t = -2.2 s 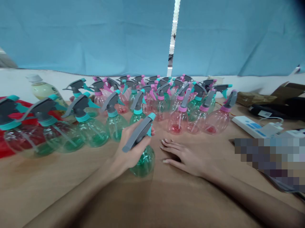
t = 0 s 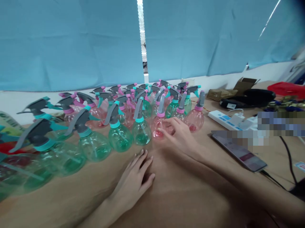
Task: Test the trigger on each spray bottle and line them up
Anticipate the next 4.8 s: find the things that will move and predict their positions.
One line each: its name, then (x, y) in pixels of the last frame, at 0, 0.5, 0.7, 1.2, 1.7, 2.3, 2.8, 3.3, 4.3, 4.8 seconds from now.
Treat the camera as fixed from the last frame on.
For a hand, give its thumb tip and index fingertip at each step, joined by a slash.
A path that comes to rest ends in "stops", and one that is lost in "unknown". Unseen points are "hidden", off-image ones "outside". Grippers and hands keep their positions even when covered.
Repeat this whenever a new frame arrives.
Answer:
pink spray bottle: (160, 122) (159, 121) (159, 121) (161, 142) (136, 173) (124, 178) (123, 174) (123, 171) (126, 170) (126, 169)
left hand: (153, 175)/(153, 158) (152, 174)/(152, 158) (151, 172)/(152, 159) (155, 154)/(148, 133) (142, 152)/(142, 135) (128, 158)/(135, 148) (126, 156)/(129, 154) (126, 155)/(130, 147) (127, 154)/(132, 136) (128, 149)/(133, 140)
right hand: (161, 130)/(161, 122) (154, 124)/(164, 106) (153, 125)/(161, 113) (154, 150)/(161, 139) (119, 197)/(133, 162) (151, 176)/(147, 156) (150, 176)/(144, 154) (151, 173)/(144, 155) (152, 167)/(147, 155) (152, 167)/(148, 154)

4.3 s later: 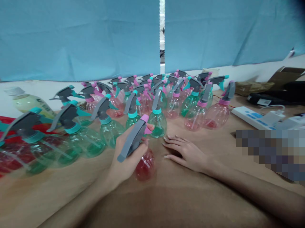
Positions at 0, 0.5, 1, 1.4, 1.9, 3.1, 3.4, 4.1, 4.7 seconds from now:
left hand: (145, 142)/(151, 125) (147, 138)/(151, 129) (145, 141)/(150, 132) (145, 142)/(146, 141) unknown
right hand: (167, 159)/(161, 146) (167, 158)/(162, 145) (168, 157)/(164, 145) (169, 156)/(166, 144) (169, 154)/(168, 140) stops

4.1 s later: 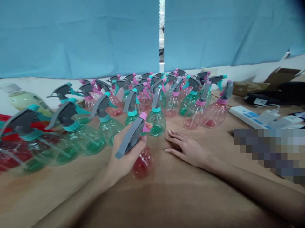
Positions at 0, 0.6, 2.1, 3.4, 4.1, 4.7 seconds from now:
left hand: (145, 136)/(149, 128) (145, 137)/(147, 133) (144, 139)/(150, 129) (146, 138)/(151, 126) (146, 140)/(149, 133) (144, 142)/(147, 140)

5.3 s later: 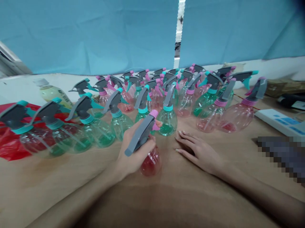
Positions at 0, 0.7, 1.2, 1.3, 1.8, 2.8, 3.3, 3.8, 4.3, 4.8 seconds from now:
pink spray bottle: (150, 153) (150, 153) (150, 153) (150, 153) (148, 155) (148, 154) (183, 151) (205, 132) (192, 114) (189, 111)
left hand: (153, 139)/(156, 135) (153, 137)/(160, 127) (154, 138)/(157, 134) (154, 139)/(157, 135) (150, 141)/(151, 141) (152, 137)/(158, 128) (191, 132)/(194, 122) (210, 141)/(196, 119) (185, 154)/(187, 143) (186, 160)/(190, 149)
right hand: (179, 151)/(177, 138) (179, 151)/(176, 139) (179, 151)/(176, 139) (179, 151)/(176, 139) (179, 151)/(176, 139) (178, 158)/(174, 141) (177, 181)/(180, 137) (198, 146)/(201, 125) (189, 124)/(197, 106) (186, 121)/(193, 104)

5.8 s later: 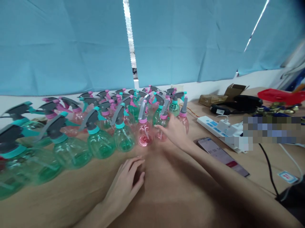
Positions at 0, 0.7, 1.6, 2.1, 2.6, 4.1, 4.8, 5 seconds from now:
pink spray bottle: (163, 123) (155, 152) (71, 201) (80, 192) (82, 188) (84, 188) (84, 189) (80, 192)
left hand: (141, 173)/(145, 163) (144, 163)/(140, 144) (76, 174)/(88, 157) (84, 171)/(94, 162) (87, 169)/(95, 156) (91, 167)/(99, 150) (91, 167)/(99, 151) (87, 168)/(97, 158)
right hand: (158, 125)/(166, 115) (149, 160)/(155, 148) (103, 213)/(107, 175) (113, 214)/(112, 177) (113, 212)/(113, 177) (115, 204)/(113, 178) stops

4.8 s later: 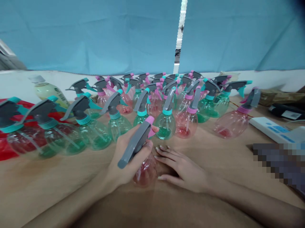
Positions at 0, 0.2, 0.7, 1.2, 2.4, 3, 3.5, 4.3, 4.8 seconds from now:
left hand: (150, 143)/(156, 130) (149, 144)/(157, 136) (149, 142)/(151, 143) (150, 140)/(153, 133) stops

